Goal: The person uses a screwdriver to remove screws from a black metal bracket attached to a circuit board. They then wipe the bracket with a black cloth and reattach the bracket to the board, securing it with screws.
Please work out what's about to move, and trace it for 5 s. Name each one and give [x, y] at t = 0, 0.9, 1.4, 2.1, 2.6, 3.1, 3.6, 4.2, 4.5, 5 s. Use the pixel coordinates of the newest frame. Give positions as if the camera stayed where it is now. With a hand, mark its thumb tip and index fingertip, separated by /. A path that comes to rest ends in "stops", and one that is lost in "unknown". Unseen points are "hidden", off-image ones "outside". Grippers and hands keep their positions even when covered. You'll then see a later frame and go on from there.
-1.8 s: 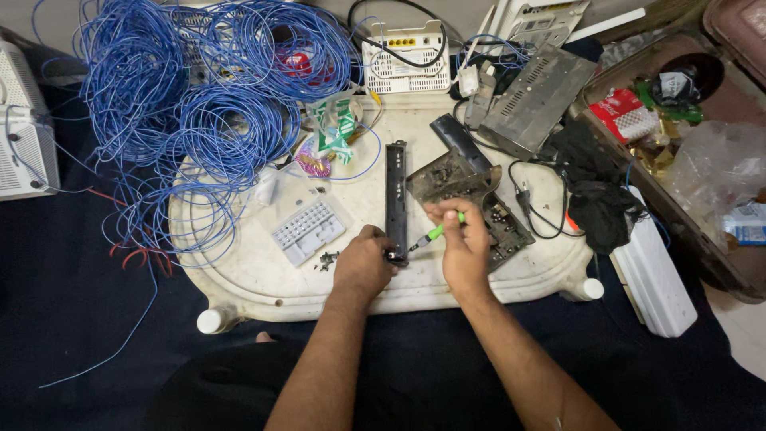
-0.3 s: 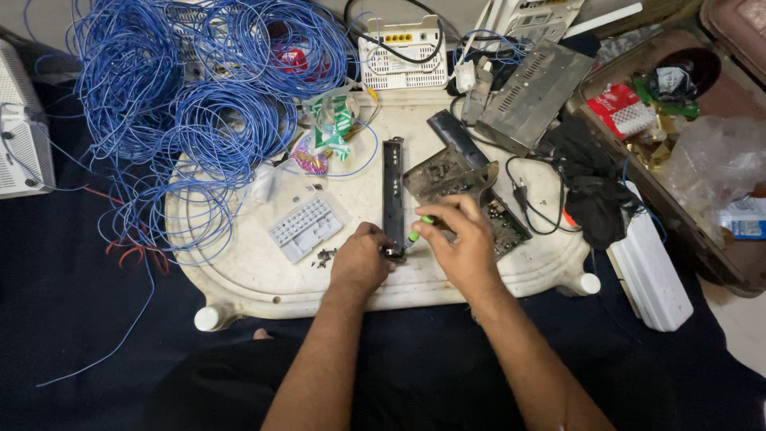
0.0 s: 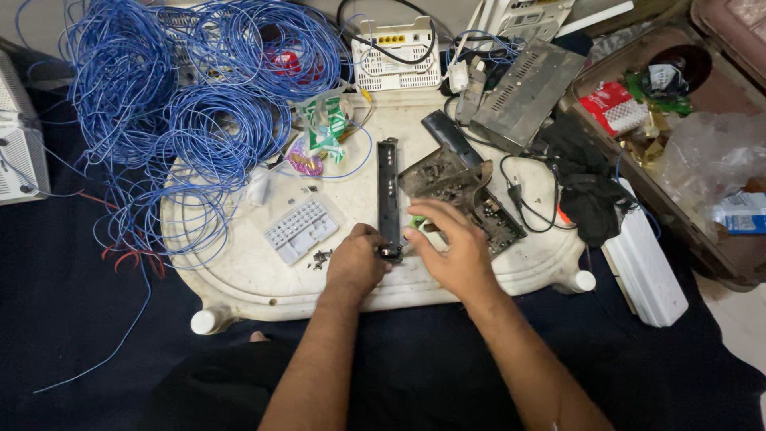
green-handled screwdriver: [414, 227] [416, 233] [415, 242] [416, 247] [422, 247] [427, 247] [433, 247] [421, 228] [417, 232] [409, 236]
left hand: [388, 270]/[387, 246] [388, 271]/[386, 247] [385, 271]/[384, 246] [386, 274]/[385, 247] [357, 245]/[358, 250] [312, 247]/[306, 248] [383, 264]/[376, 249] [397, 276]/[390, 234] [398, 274]/[395, 248] [401, 275]/[396, 248]
right hand: [412, 227]/[414, 208] [422, 228]/[419, 206] [420, 248]/[400, 231] [401, 248]/[401, 240] [368, 253]/[366, 244] [418, 228]/[406, 213] [426, 214]/[424, 190] [409, 237]/[417, 211] [405, 238]/[412, 220] [396, 246]/[402, 230]

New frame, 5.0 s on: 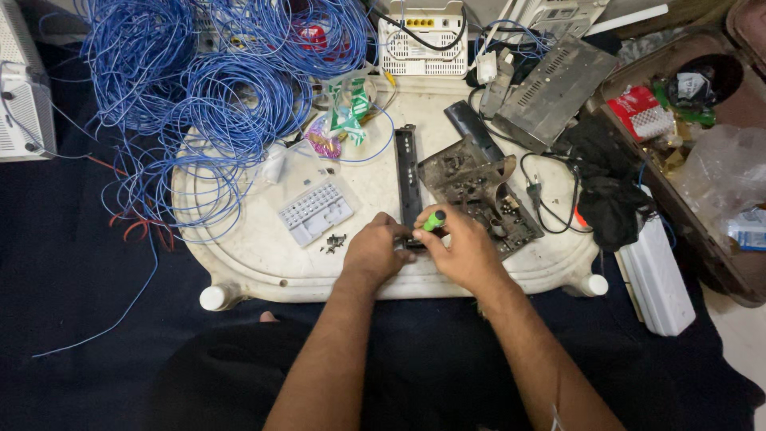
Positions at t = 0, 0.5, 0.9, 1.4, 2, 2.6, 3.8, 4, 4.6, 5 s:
green-handled screwdriver: [430, 224] [424, 228] [426, 229] [416, 236] [420, 229] [429, 224] [427, 225] [420, 226] [421, 223] [426, 225]
right hand: [416, 232]/[423, 217] [416, 239]/[421, 222] [420, 236]/[421, 218] [414, 243]/[410, 232] [426, 225]/[420, 202] [416, 223]/[434, 195] [418, 223]/[426, 199] [424, 223]/[422, 199] [422, 221]/[428, 198] [427, 223]/[427, 209]

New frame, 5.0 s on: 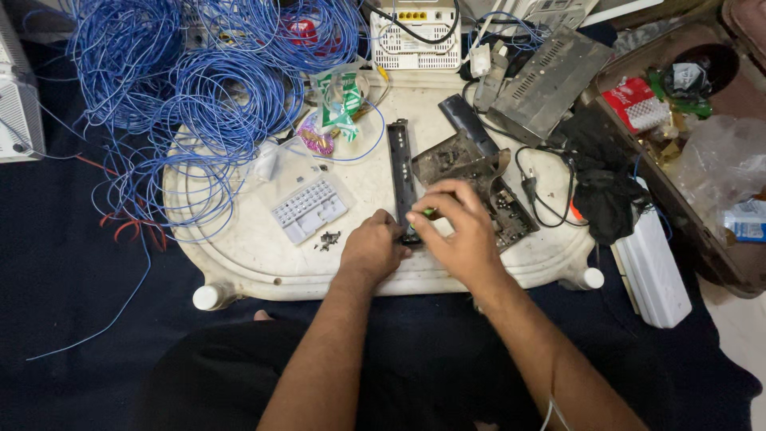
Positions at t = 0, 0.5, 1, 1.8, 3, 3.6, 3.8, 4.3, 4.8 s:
green-handled screwdriver: [419, 218] [416, 218] [424, 215] [436, 211] [384, 195] [394, 196] stops
small narrow circuit board: hidden hidden hidden hidden [411, 224] [415, 224] [415, 220] [376, 227] [378, 228]
left hand: [409, 256]/[402, 235] [409, 257]/[402, 237] [410, 255]/[407, 231] [401, 242]/[402, 229] [383, 216]/[370, 204] [384, 222]/[390, 211] [392, 221]/[395, 215] [342, 220]/[344, 212] [363, 234]/[360, 228]
right hand: [420, 216]/[419, 202] [422, 212]/[418, 193] [423, 212]/[425, 178] [448, 207]/[432, 195] [415, 222]/[413, 201] [412, 234]/[413, 218] [418, 227]/[416, 214] [372, 231]/[372, 218] [369, 232]/[370, 216]

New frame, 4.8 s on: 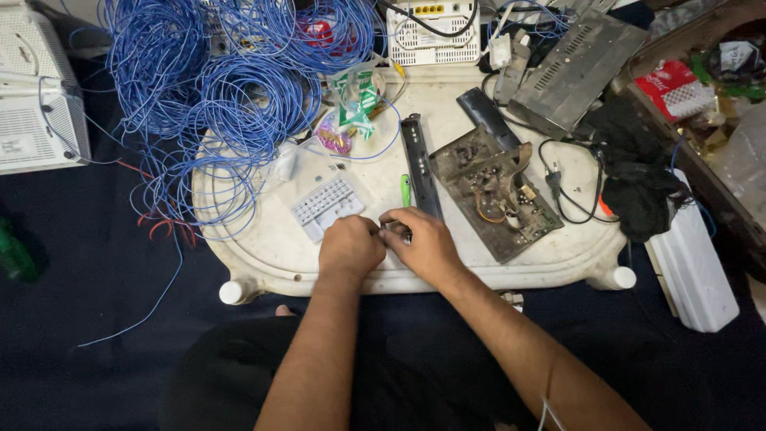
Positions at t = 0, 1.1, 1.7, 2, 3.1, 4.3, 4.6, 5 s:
black cloth: [627, 171] [627, 171] [627, 171] [627, 171] [627, 171] [627, 171] [629, 145] [520, 169]
small narrow circuit board: [394, 230] [395, 231] [396, 232] [400, 224] [373, 217] [408, 227] [412, 219] [414, 213]
left hand: [380, 236]/[378, 230] [383, 237]/[376, 238] [381, 237]/[375, 236] [350, 245]/[342, 242] [386, 213]/[388, 202] [414, 236]/[416, 223] [416, 227]/[418, 209] [422, 216]/[431, 204]
right hand: [384, 235]/[385, 219] [386, 237]/[385, 224] [393, 240]/[388, 222] [399, 226]/[398, 211] [401, 232]/[402, 224] [468, 192]/[469, 183] [591, 185]/[641, 164] [484, 186]/[495, 179]

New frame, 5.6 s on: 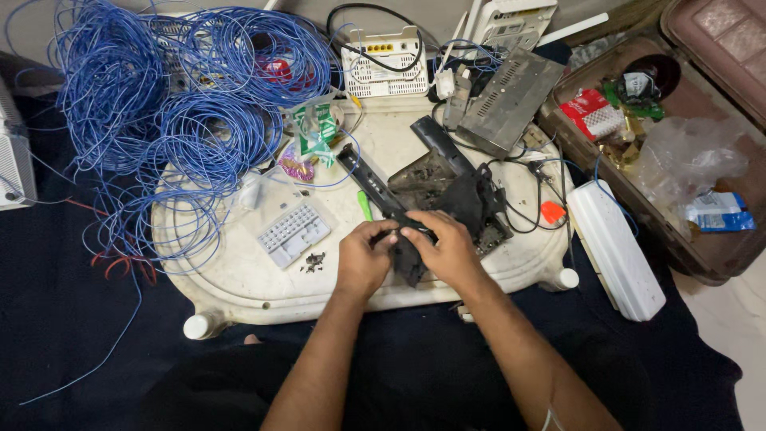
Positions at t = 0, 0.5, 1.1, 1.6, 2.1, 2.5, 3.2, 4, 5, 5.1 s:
small narrow circuit board: [384, 236] [382, 235] [386, 232] [374, 221] [383, 224] [384, 219] [381, 220] [381, 230] stops
left hand: [392, 237]/[393, 225] [394, 237]/[394, 224] [401, 237]/[398, 225] [377, 222]/[375, 211] [376, 220]/[386, 216] [376, 222]/[384, 216] [370, 219]/[385, 217] [367, 221]/[384, 231] [373, 216]/[387, 239] [373, 215]/[385, 238]
right hand: [407, 230]/[412, 214] [406, 224]/[411, 217] [472, 198]/[473, 191] [403, 239]/[407, 214] [406, 233]/[397, 210] [415, 225]/[408, 200] [421, 219]/[420, 201] [400, 240]/[392, 220] [404, 236]/[396, 215] [405, 235]/[399, 216]

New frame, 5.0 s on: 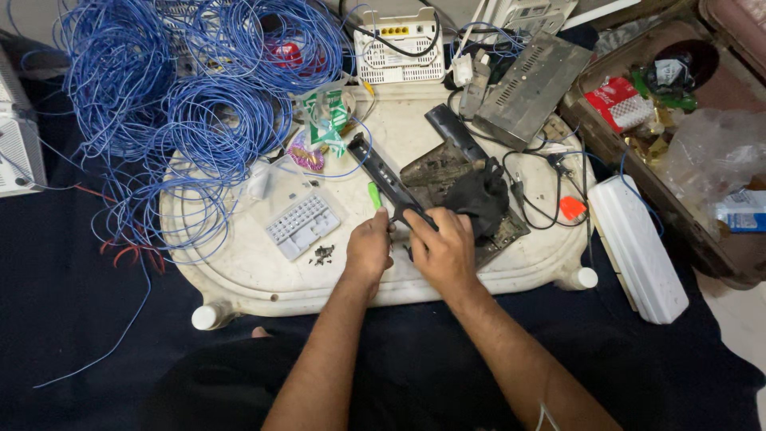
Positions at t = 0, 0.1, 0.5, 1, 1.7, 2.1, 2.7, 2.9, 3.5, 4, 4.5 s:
black cloth: [467, 202] [467, 202] [466, 206] [466, 208] [475, 206] [469, 203] [465, 215] [464, 220] [465, 212] stops
left hand: [382, 209]/[395, 233] [382, 207]/[394, 231] [380, 209]/[393, 231] [389, 213]/[393, 222] [385, 212]/[391, 224] [385, 213]/[393, 223] [388, 214]/[391, 223] [375, 209]/[381, 219] [391, 215]/[393, 223] [395, 216]/[395, 223] [392, 218]/[396, 231]
right hand: [415, 231]/[407, 209] [416, 230]/[410, 210] [421, 226]/[416, 206] [421, 213]/[420, 206] [443, 199]/[435, 198] [409, 229]/[407, 215] [419, 215]/[417, 223] [409, 227]/[413, 229] [418, 217]/[416, 200] [410, 225]/[410, 215] [409, 224]/[406, 214]

